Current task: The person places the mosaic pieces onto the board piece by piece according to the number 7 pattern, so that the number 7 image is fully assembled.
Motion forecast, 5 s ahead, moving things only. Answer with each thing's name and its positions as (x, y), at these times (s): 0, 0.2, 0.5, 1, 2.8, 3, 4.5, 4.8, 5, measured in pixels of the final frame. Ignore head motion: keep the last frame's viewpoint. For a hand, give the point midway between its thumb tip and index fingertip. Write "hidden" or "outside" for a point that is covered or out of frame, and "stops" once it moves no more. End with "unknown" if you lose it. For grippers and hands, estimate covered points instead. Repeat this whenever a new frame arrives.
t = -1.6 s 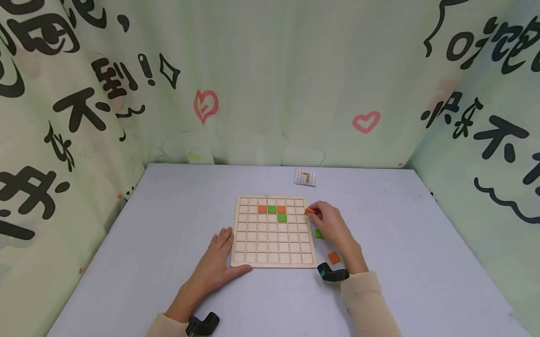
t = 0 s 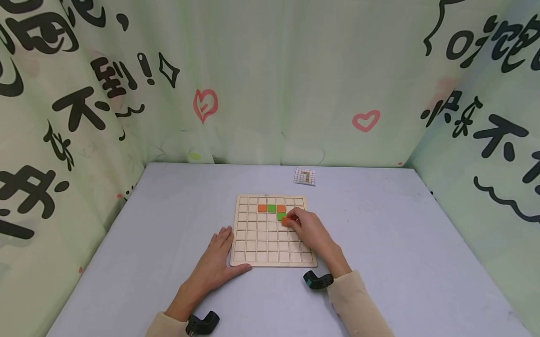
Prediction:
right hand: (294, 219) (292, 220) (292, 221) (291, 223) (291, 224) (292, 223) (314, 214) (318, 215) (319, 218)

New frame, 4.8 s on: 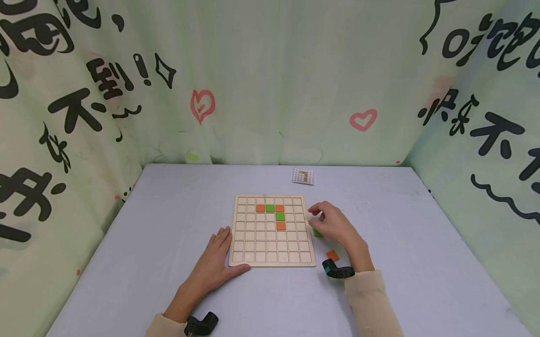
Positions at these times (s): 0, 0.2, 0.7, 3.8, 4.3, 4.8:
green square mosaic tile: (317, 233) (317, 233) (317, 233) (303, 223) (296, 226) (290, 229)
right hand: (316, 215) (318, 217) (319, 223) (308, 222) (302, 224) (296, 226)

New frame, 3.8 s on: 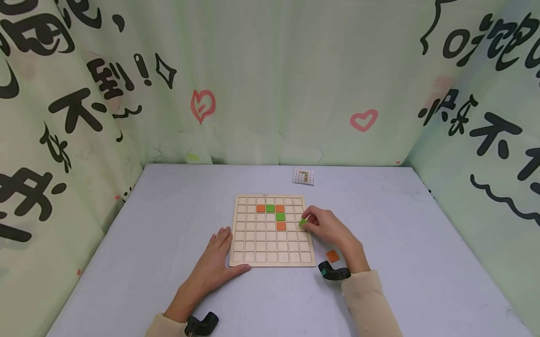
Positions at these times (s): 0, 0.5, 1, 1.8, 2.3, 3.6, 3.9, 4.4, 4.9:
green square mosaic tile: (303, 223) (296, 226) (290, 228) (283, 233) stops
right hand: (309, 222) (302, 224) (296, 226) (290, 230) (289, 232) (289, 232) (289, 231) stops

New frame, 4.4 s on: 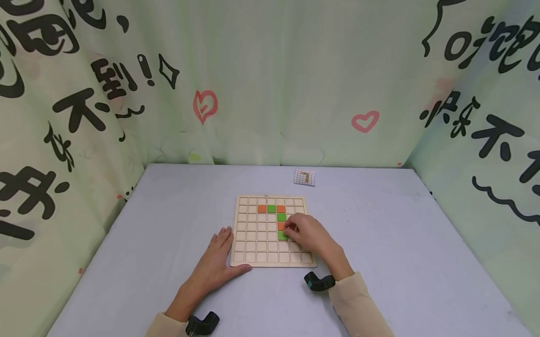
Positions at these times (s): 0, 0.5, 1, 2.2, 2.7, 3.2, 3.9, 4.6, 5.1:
right hand: (291, 230) (293, 229) (301, 228) (323, 243) (329, 250) (336, 254) (338, 255) (336, 254) (332, 251)

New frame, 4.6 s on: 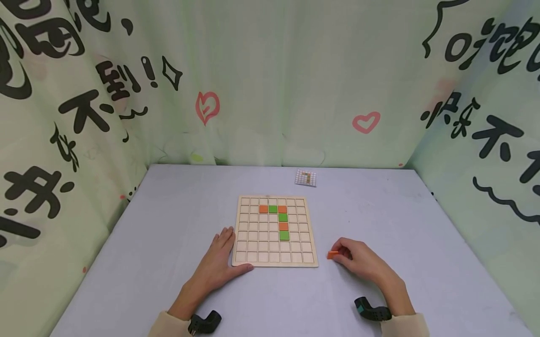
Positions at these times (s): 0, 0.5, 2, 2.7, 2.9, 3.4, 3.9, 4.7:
orange square mosaic tile: (332, 254) (329, 251) (291, 240) (286, 245) stops
right hand: (337, 254) (334, 251) (296, 239) (293, 243) (293, 244) (292, 244) (292, 244) (292, 237)

